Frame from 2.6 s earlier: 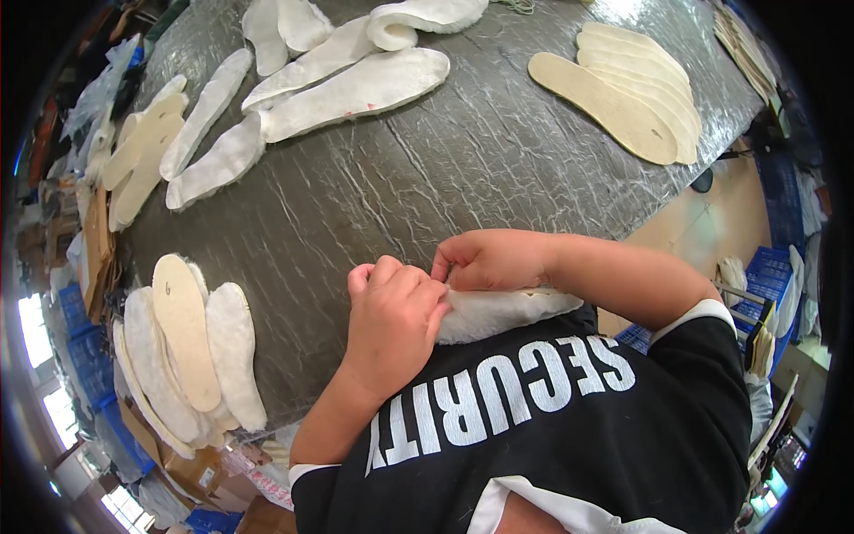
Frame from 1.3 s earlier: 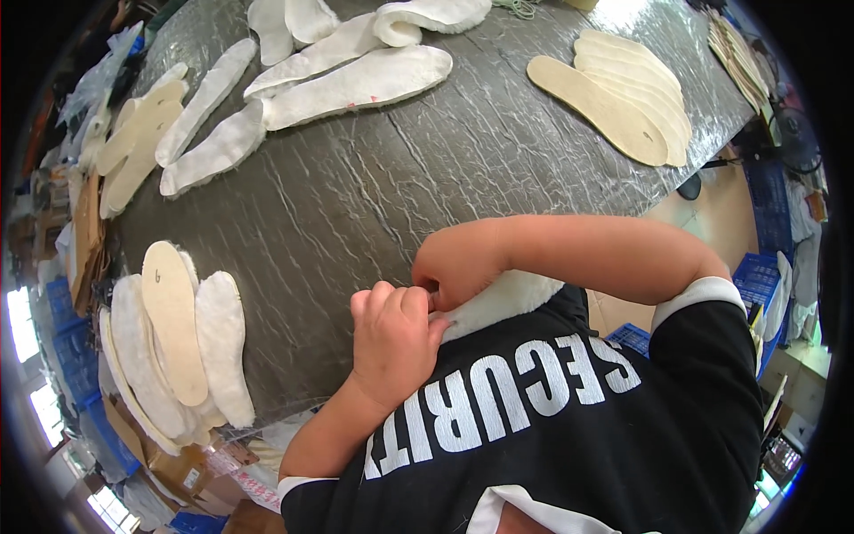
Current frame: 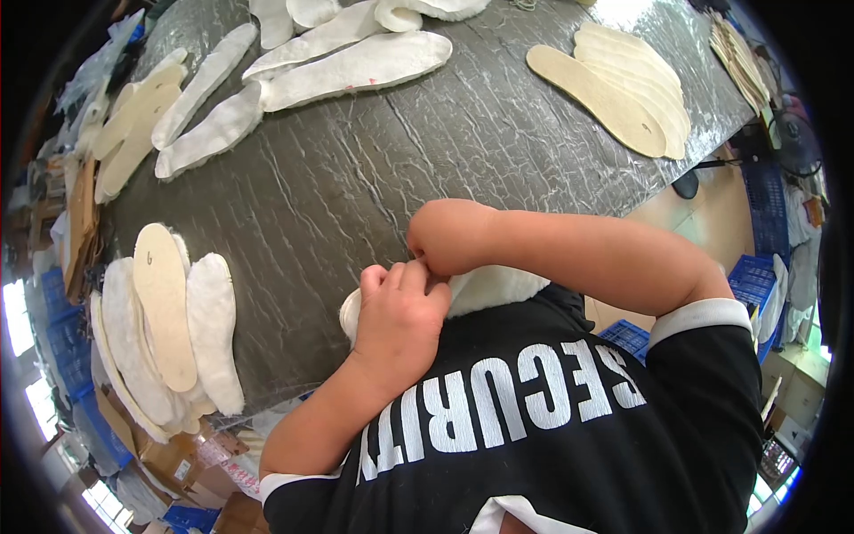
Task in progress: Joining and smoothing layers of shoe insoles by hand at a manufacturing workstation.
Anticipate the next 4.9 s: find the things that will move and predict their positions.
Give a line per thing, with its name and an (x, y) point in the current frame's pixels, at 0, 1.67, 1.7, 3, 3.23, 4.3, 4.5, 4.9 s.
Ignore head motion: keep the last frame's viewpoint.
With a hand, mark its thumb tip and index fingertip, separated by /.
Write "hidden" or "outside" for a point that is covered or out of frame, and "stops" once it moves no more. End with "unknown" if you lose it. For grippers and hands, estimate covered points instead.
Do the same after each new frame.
white fleece insole with beige backing: (456, 294) (432, 293) (433, 294) (438, 301) (435, 303) (438, 308) (438, 313) (418, 226)
left hand: (425, 304)/(439, 288) (397, 303)/(390, 301) (398, 303)/(391, 301) (368, 316)/(341, 299) (395, 325)/(379, 313) (407, 326)/(378, 293) (405, 318)/(388, 301) (344, 269)/(356, 225)
right hand: (432, 270)/(439, 266) (471, 315)/(459, 273) (470, 312)/(460, 272) (449, 295)/(461, 281) (449, 293)/(463, 280) (449, 308)/(461, 292) (451, 311)/(461, 295) (446, 263)/(432, 242)

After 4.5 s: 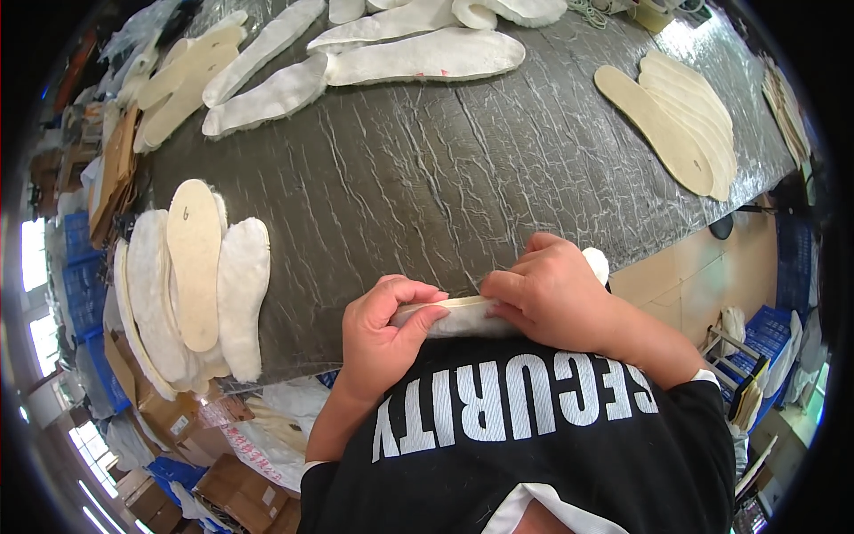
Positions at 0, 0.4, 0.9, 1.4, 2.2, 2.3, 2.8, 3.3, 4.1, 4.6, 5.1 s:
white fleece insole with beige backing: (480, 315) (477, 226) (457, 251) (466, 269) (464, 257) (463, 253) (457, 234) (457, 237) (450, 222) (446, 205) (431, 197)
left hand: (446, 315)/(433, 295) (398, 258)/(412, 215) (385, 284)/(384, 258) (386, 235)/(383, 178) (368, 183)/(419, 174) (355, 183)/(409, 173) (393, 183)/(410, 160) (388, 192)/(436, 172) (422, 195)/(432, 163) (394, 197)/(427, 153) (439, 151)/(395, 104)
right hand: (493, 315)/(505, 301) (497, 268)/(488, 245) (483, 261)/(479, 198) (449, 274)/(454, 248) (442, 233)/(451, 242) (448, 235)/(452, 242) (453, 216)/(450, 231) (445, 219)/(443, 241) (456, 241)/(460, 260) (445, 231)/(456, 245) (446, 281)/(475, 254)

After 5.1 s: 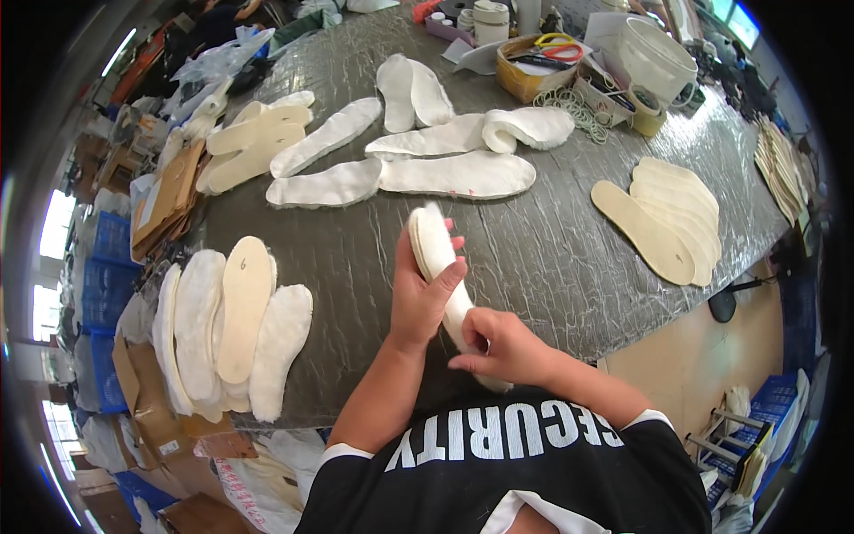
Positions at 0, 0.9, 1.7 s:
white fleece insole with beige backing: (451, 294) (506, 311) (501, 337)
left hand: (461, 261)/(432, 218) (488, 288)/(487, 285) (484, 286)/(489, 288)
right hand: (456, 360)/(481, 341) (510, 303)/(506, 270) (509, 313)/(510, 300)

